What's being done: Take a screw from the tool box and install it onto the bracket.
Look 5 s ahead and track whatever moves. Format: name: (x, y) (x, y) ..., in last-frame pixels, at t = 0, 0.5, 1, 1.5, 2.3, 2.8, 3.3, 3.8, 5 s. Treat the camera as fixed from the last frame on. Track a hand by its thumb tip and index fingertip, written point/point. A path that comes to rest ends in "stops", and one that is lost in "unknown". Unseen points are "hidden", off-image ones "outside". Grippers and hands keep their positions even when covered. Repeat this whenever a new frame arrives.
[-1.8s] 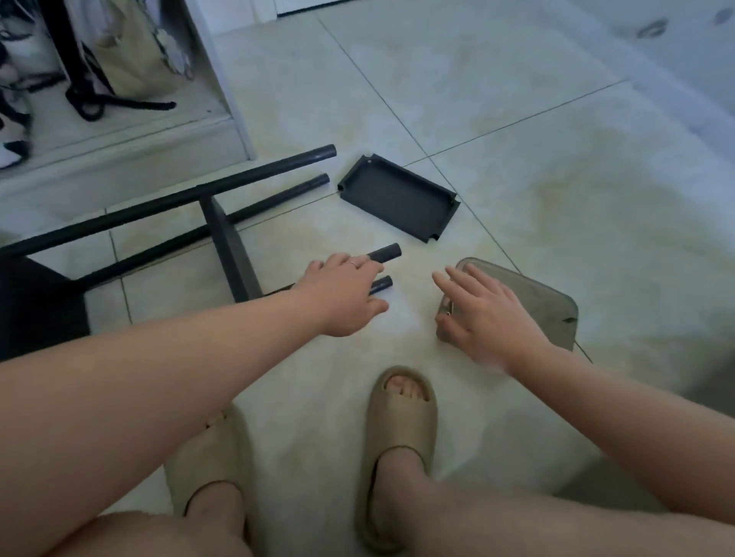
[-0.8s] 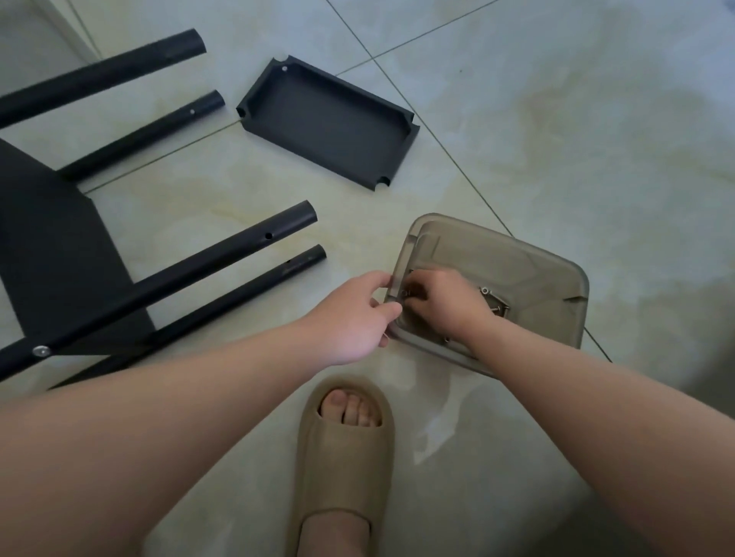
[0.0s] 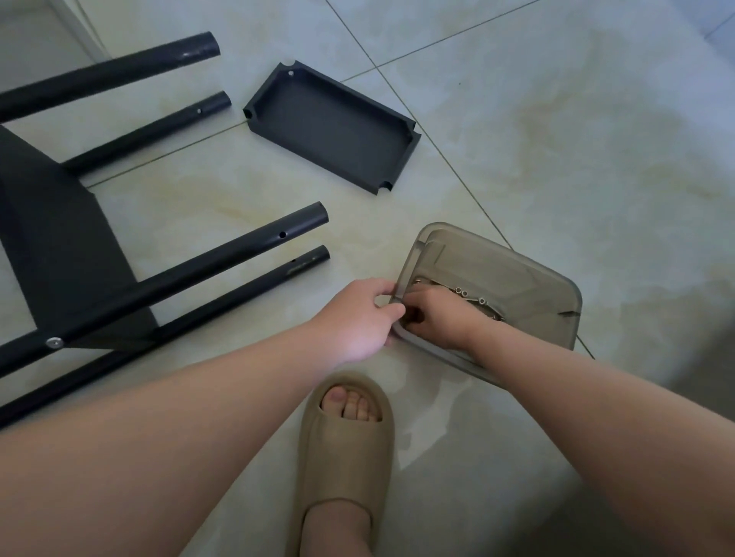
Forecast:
black metal rack frame: (71, 241) (71, 241) (71, 241) (71, 241) (101, 253) (137, 274) (137, 268) (143, 273) (144, 276)
translucent plastic tool box: (487, 304) (490, 308) (364, 291) stops
left hand: (397, 302)/(411, 297) (398, 298)/(396, 287) (240, 184)/(290, 251) outside/(5, 259) (68, 302)/(96, 347) (102, 338)/(112, 386) (70, 382)/(97, 364) (99, 348)/(110, 352) (128, 388)/(132, 385)
right hand: (408, 325)/(402, 322) (417, 310)/(416, 308) (283, 234)/(272, 231) (58, 313)/(88, 282) (62, 379)/(132, 353) (92, 423)/(137, 355) (95, 415)/(74, 318) (100, 414)/(79, 318) (103, 412)/(90, 304)

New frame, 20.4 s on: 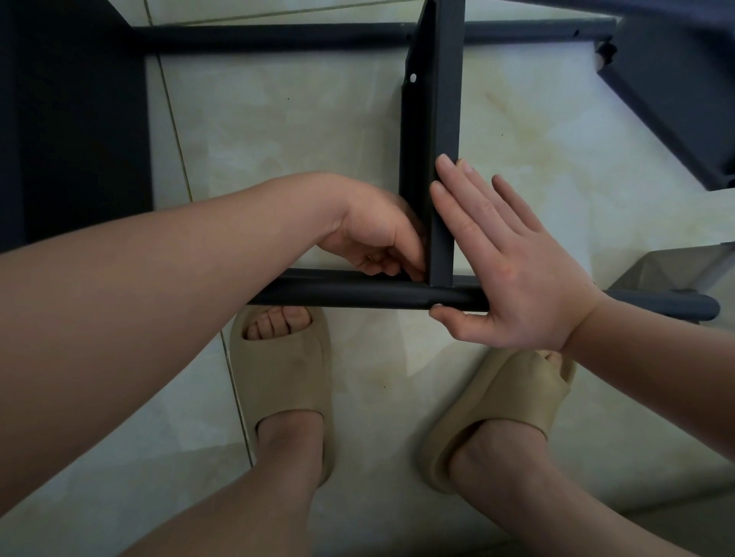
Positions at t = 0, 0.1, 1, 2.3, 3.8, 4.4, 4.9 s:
left hand: (418, 276)/(426, 275) (417, 277)/(426, 276) (415, 279)/(425, 276) (416, 278)/(429, 274) (417, 276)/(426, 277) (412, 266)/(419, 276) (379, 304)/(381, 291)
right hand: (430, 299)/(442, 182) (430, 298)/(442, 182) (431, 299)/(442, 182) (431, 298)/(442, 184) (431, 297)/(442, 182) (432, 299)/(442, 184) (461, 258)/(462, 158)

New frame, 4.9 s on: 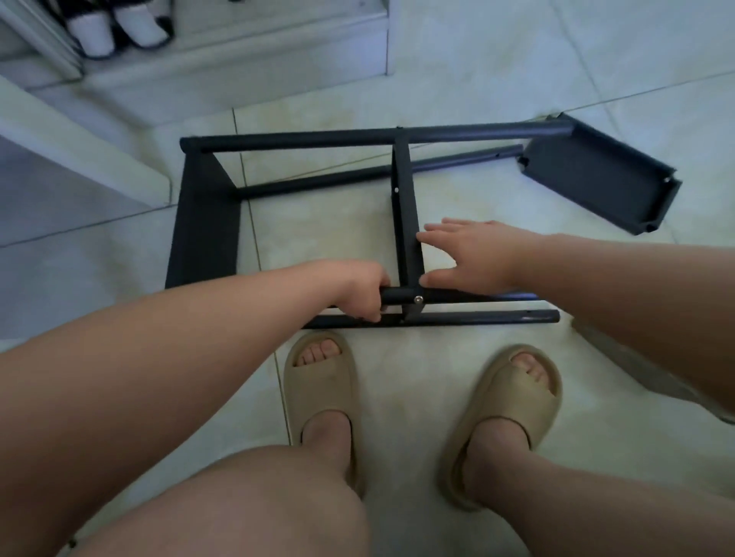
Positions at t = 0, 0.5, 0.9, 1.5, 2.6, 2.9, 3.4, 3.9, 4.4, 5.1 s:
black metal rack frame: (402, 224) (433, 239) (393, 215) (373, 187) (379, 187) (383, 184) (378, 179) (379, 183) stops
left hand: (378, 314)/(380, 309) (382, 196)/(392, 196) (315, 166)/(351, 145) (314, 130)/(330, 90) (396, 178)/(383, 176) (400, 176)/(389, 174) (393, 164)/(385, 168) (395, 165)/(381, 171) (404, 177)/(385, 181) (385, 164)/(374, 166)
right hand: (419, 275)/(416, 226) (470, 203)/(477, 125) (420, 181)/(428, 105) (382, 123)/(395, 72) (412, 225)/(408, 221) (414, 215)/(413, 217) (411, 180)/(413, 193) (414, 183)/(415, 192) (418, 198)/(428, 213) (438, 192)/(435, 185)

